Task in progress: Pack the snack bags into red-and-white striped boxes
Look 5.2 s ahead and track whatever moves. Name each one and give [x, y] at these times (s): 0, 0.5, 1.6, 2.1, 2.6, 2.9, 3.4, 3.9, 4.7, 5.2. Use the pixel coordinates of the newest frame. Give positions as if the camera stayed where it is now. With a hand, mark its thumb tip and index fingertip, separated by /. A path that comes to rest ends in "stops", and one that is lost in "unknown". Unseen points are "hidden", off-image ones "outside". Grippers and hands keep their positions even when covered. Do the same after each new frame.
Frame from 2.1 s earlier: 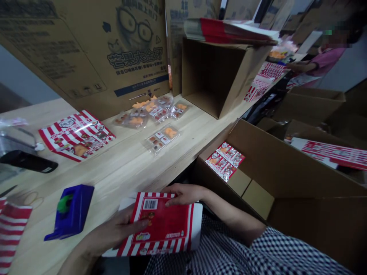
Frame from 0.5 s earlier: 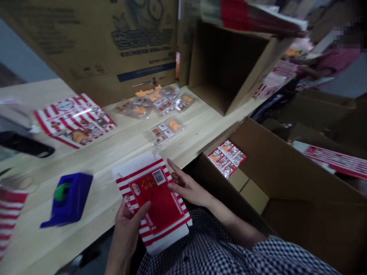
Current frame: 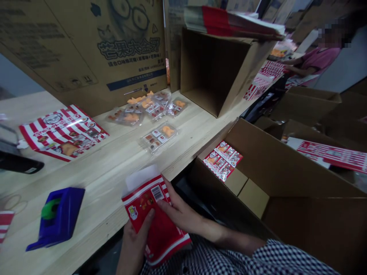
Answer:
red-and-white striped box: [157, 218] [158, 221] [150, 225] [151, 229] [159, 234] [165, 229] [160, 233] [162, 230] [163, 239] [159, 244]
left hand: [153, 210]/[149, 204] [154, 214]/[150, 203] [144, 235]/[149, 222] [132, 235]/[127, 219] [126, 216]/[128, 210] [131, 210]/[134, 207] [132, 212]/[136, 211] [134, 207]/[129, 203] [141, 210]/[144, 202] [135, 215]/[146, 208]
right hand: [160, 203]/[159, 175] [159, 216]/[156, 194] [159, 216]/[156, 200] [162, 218]/[156, 210] [171, 223]/[160, 212] [166, 195]/[160, 179] [161, 193]/[161, 192] [161, 187]/[162, 184] [162, 194]/[159, 193] [158, 203]/[159, 203]

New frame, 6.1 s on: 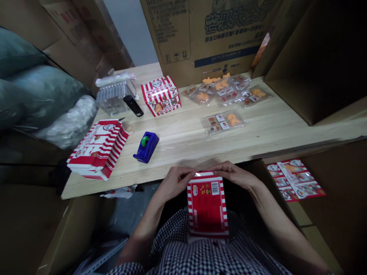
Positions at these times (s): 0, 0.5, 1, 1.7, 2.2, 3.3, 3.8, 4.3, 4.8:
red-and-white striped box: [207, 206] [205, 209] [210, 200] [207, 198] [201, 172] [190, 154] [192, 168] [197, 168] [193, 156]
left hand: [197, 175]/[203, 174] [192, 184]/[199, 178] [137, 151]/[137, 155] [133, 155]/[134, 158] [133, 163]/[134, 165] [188, 143]/[174, 129] [187, 149]/[189, 147] [179, 165]/[175, 144] [174, 157]/[174, 150]
right hand: [213, 174]/[205, 172] [212, 183]/[205, 177] [219, 175]/[215, 169] [217, 175]/[213, 167] [224, 160]/[223, 147] [201, 152]/[188, 140] [210, 152]/[201, 142] [223, 152]/[222, 142] [214, 153]/[217, 149]

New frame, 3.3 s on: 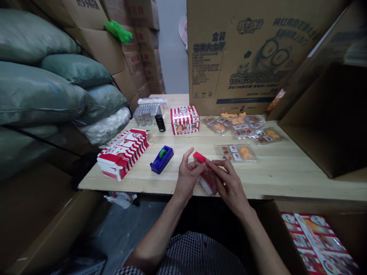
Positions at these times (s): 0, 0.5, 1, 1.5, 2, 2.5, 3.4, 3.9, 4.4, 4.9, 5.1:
red-and-white striped box: [206, 173] [206, 185] [209, 188] [204, 178] [205, 177] [201, 174] [204, 171] [198, 176] [205, 180] [207, 183] [210, 183]
clear snack bag: [236, 153] [236, 153] [236, 153] [236, 153] [236, 153] [236, 153] [231, 141] [154, 169] [168, 187] [170, 186] [174, 183]
left hand: [207, 162]/[194, 149] [204, 167]/[206, 166] [193, 181]/[192, 161] [187, 173]/[187, 168] [191, 187]/[189, 173] [189, 183]/[184, 168] [195, 166]/[182, 143] [149, 176]/[146, 173] [163, 189]/[163, 189] [166, 187]/[165, 188] [168, 185]/[169, 185]
right hand: [215, 174]/[208, 160] [224, 175]/[218, 165] [236, 180]/[235, 170] [225, 180]/[228, 177] [226, 180]/[228, 176] [214, 183]/[209, 173] [238, 144]/[232, 142] [203, 189]/[197, 159] [204, 194]/[197, 165] [206, 197]/[196, 169] [207, 199]/[196, 172]

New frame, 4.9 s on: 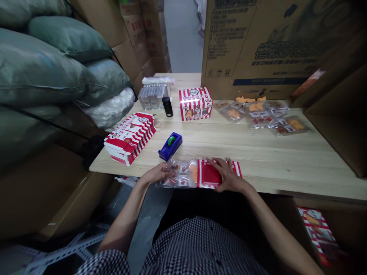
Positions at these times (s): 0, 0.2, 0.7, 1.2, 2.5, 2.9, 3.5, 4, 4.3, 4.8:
red-and-white striped box: [218, 173] [221, 174] [218, 176] [218, 176] [222, 161] [218, 158] [218, 222] [213, 213] [215, 218] [216, 223]
clear snack bag: [179, 174] [184, 172] [187, 171] [187, 165] [224, 160] [219, 158] hidden hidden hidden hidden
left hand: [177, 176]/[175, 176] [179, 174]/[179, 174] [187, 167]/[187, 165] [180, 163]/[181, 156] [216, 167]/[216, 151] [211, 155]/[213, 149] [207, 193]/[201, 178] [204, 191]/[201, 180] [204, 189]/[206, 187] [206, 186]/[203, 191]
right hand: [216, 187]/[208, 159] [217, 188]/[208, 161] [216, 192]/[207, 162] [208, 189]/[208, 161] [245, 161]/[234, 153] [233, 157]/[229, 158] [239, 192]/[228, 187] [232, 201]/[233, 189] [232, 195]/[226, 188] [230, 192]/[228, 194]

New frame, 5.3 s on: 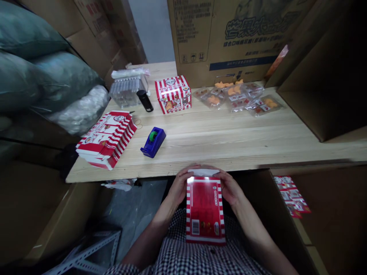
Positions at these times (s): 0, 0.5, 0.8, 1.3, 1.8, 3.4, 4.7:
red-and-white striped box: [205, 208] [206, 210] [206, 208] [207, 211] [207, 213] [211, 158] [200, 153]
left hand: [195, 175]/[198, 168] [195, 177]/[202, 177] [201, 177]/[206, 173] [202, 178]/[206, 178] [197, 187]/[203, 179] [142, 157]/[142, 159] [194, 150]/[192, 143]

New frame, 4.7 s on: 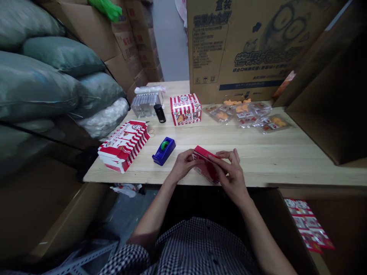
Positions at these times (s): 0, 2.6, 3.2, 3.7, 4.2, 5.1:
red-and-white striped box: [122, 141] [102, 122] [208, 177] [214, 190] [202, 197] [211, 187]
left hand: [203, 161]/[201, 154] [103, 144]/[99, 138] [181, 167]/[185, 155] [205, 185]/[207, 182] [209, 182]/[210, 182] [207, 183]/[204, 168]

